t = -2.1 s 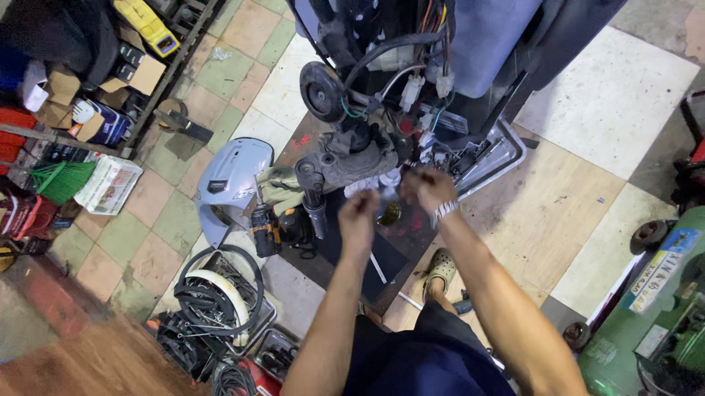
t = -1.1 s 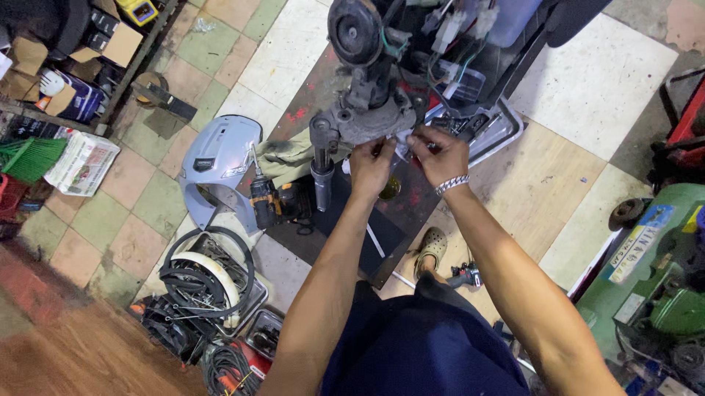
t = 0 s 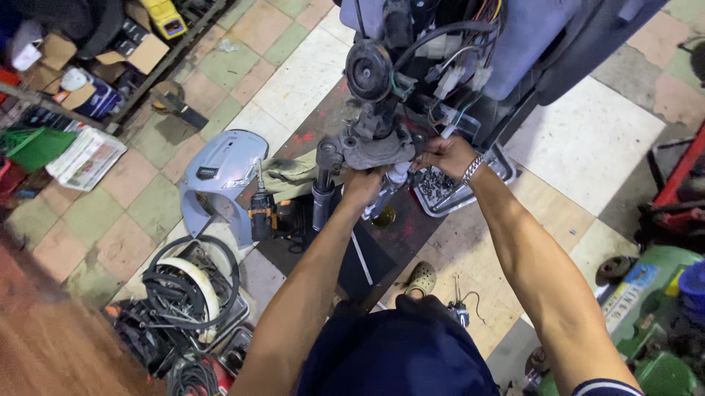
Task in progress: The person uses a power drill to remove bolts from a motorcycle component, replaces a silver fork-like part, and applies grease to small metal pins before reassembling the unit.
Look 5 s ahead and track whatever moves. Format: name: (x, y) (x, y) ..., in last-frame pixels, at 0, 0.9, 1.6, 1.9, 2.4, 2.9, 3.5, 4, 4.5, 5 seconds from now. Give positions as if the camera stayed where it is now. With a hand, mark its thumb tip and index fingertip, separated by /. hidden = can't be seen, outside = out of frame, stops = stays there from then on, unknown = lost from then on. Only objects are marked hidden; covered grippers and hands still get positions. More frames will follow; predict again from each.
white cloth strip: (398, 173) (407, 176) (359, 200) (355, 199) (349, 201) stops
scooter front fork assembly: (374, 147) (374, 147) (365, 145) (363, 137) stops
left hand: (386, 164)/(380, 155) (399, 167)/(395, 164) (353, 189)/(362, 190) (351, 190)/(359, 194) (334, 181)/(344, 189) (322, 178)/(332, 183) (323, 181)/(332, 180) (325, 183)/(334, 182) (324, 189)/(332, 188) (329, 193)/(335, 186)
right hand: (420, 157)/(414, 157) (420, 162)/(412, 158) (368, 211)/(374, 198) (362, 209)/(370, 199) (359, 205)/(365, 201) (358, 201)/(364, 197) (355, 202)/(364, 197) (352, 202)/(361, 199) (359, 204)/(368, 197) (350, 203)/(357, 200)

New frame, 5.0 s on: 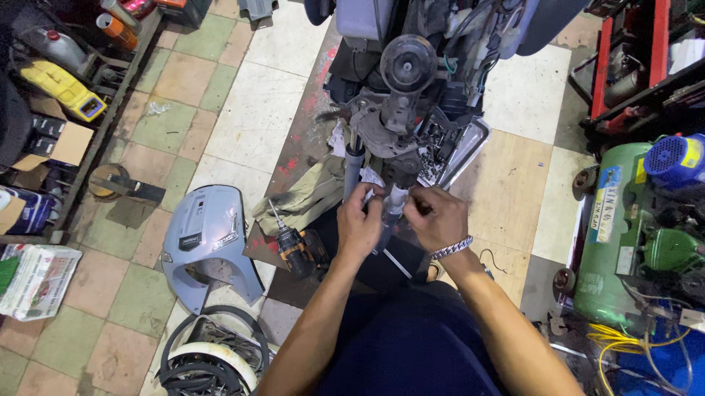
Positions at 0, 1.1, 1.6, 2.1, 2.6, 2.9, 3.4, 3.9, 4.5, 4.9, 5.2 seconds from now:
white cloth strip: (397, 199) (397, 200) (398, 203) (398, 199) (394, 213) (393, 207) (397, 206) stops
left hand: (379, 197)/(380, 190) (383, 184)/(383, 190) (388, 189)/(387, 186) (384, 189)/(380, 187) (387, 208)/(386, 211) (361, 194)/(362, 193) (378, 206)/(380, 208) (393, 209)/(389, 202) (388, 214)/(384, 201) (393, 211)/(389, 205) (391, 205)/(389, 203)
right hand: (408, 198)/(412, 194) (419, 212)/(423, 206) (423, 210)/(423, 194) (419, 205)/(421, 199) (400, 240)/(401, 229) (415, 209)/(417, 190) (408, 215)/(414, 198) stops

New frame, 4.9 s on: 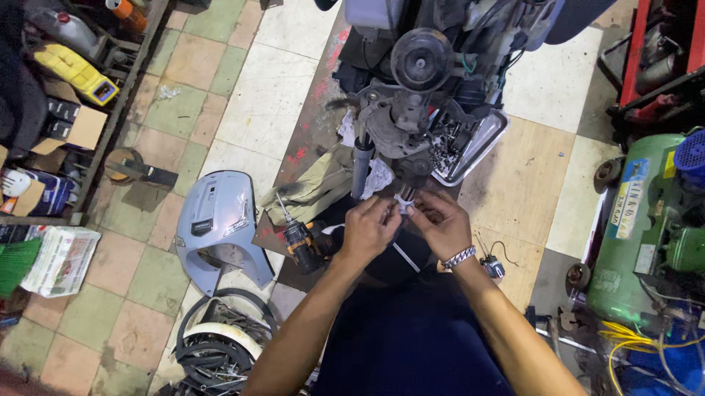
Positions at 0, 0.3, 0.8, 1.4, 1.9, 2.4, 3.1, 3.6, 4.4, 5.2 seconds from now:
white cloth strip: (404, 204) (405, 202) (406, 198) (399, 202) (400, 204) (378, 213) (400, 199) (402, 199) (399, 199) (399, 205)
left hand: (397, 208)/(394, 202) (396, 201)/(394, 198) (394, 198)/(392, 191) (386, 194)/(387, 195) (388, 202)/(391, 198) (387, 186)/(388, 188) (393, 178)/(396, 178) (403, 209)/(397, 220) (382, 200)/(381, 198) (399, 201)/(393, 190)
right hand: (410, 211)/(415, 195) (412, 212)/(419, 192) (413, 213)/(418, 190) (414, 215)/(415, 197) (413, 218)/(416, 197) (399, 225)/(401, 204) (416, 196)/(417, 187) (405, 231)/(407, 227) (413, 206)/(414, 197) (417, 196)/(414, 202)

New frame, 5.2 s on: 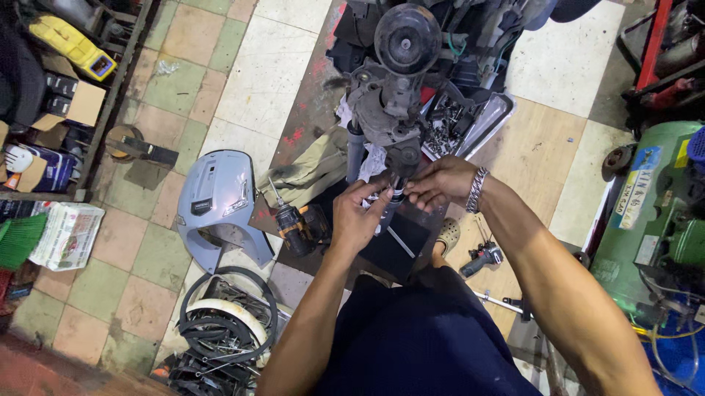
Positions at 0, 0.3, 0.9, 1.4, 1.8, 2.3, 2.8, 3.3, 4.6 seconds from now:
white cloth strip: (392, 195) (391, 194) (391, 193) (388, 197) (394, 204) (384, 199) (382, 194) (358, 195) (382, 258)
left hand: (392, 192)/(387, 180) (391, 193)/(385, 180) (388, 191)/(381, 183) (397, 196)/(391, 199) (408, 189)/(403, 193) (377, 196)/(371, 194) (384, 189)/(382, 183) (377, 166)/(376, 162) (373, 248)/(377, 243)
right hand: (412, 186)/(409, 191) (411, 185)/(408, 190) (403, 210)/(401, 216) (420, 212)/(414, 205) (420, 205)/(414, 196) (426, 193)/(421, 185) (414, 189)/(411, 184) (416, 198)/(421, 193) (377, 261)/(374, 267)

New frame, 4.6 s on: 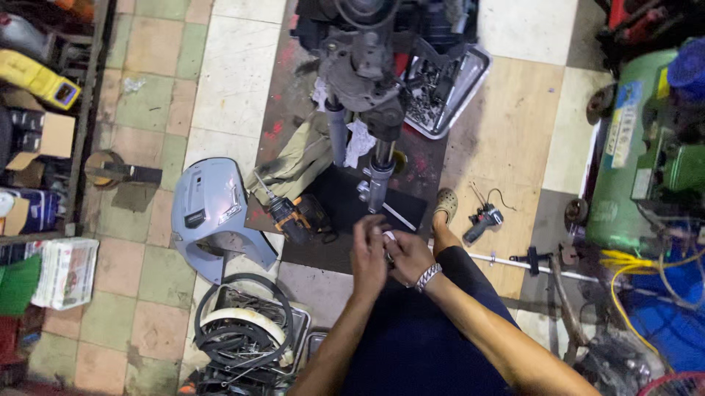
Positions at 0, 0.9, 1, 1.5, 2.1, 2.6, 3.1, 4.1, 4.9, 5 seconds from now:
white cloth strip: (389, 236) (479, 186) (501, 175) (587, 131) hidden hidden hidden hidden hidden hidden
small dark metal pin: hidden hidden hidden hidden hidden hidden (457, 142) (462, 193) (438, 196) (440, 192)
left hand: (378, 226)/(381, 221) (504, 170)/(499, 172) (504, 169)/(498, 173) (446, 133)/(431, 134) (441, 115)/(430, 116) (422, 116)/(422, 109) (465, 139)/(462, 129) (432, 190)/(401, 164) (409, 190)/(425, 172) (409, 194)/(422, 175)
right hand: (384, 240)/(383, 246) (504, 194)/(493, 189) (511, 190)/(501, 189) (569, 176)/(562, 181) (458, 136)/(456, 128) (441, 134)/(438, 132) (460, 149)/(450, 149) (466, 187)/(455, 190) (441, 193)/(428, 199) (444, 190)/(429, 196)

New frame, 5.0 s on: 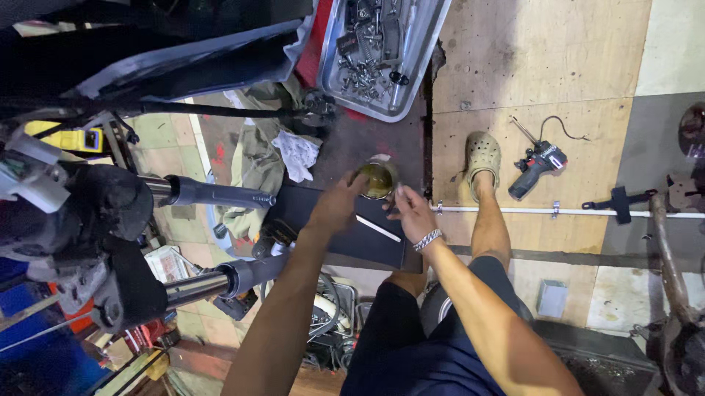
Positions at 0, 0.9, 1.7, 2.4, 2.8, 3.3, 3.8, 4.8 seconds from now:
small dark metal pin: (397, 189) (398, 187) (352, 353) outside outside outside outside outside
left hand: (350, 208)/(366, 177) (360, 213)/(368, 187) outside/(341, 353) outside outside outside outside outside
right hand: (398, 190)/(387, 195) (398, 187)/(396, 194) (371, 355)/(376, 344) outside outside outside outside outside

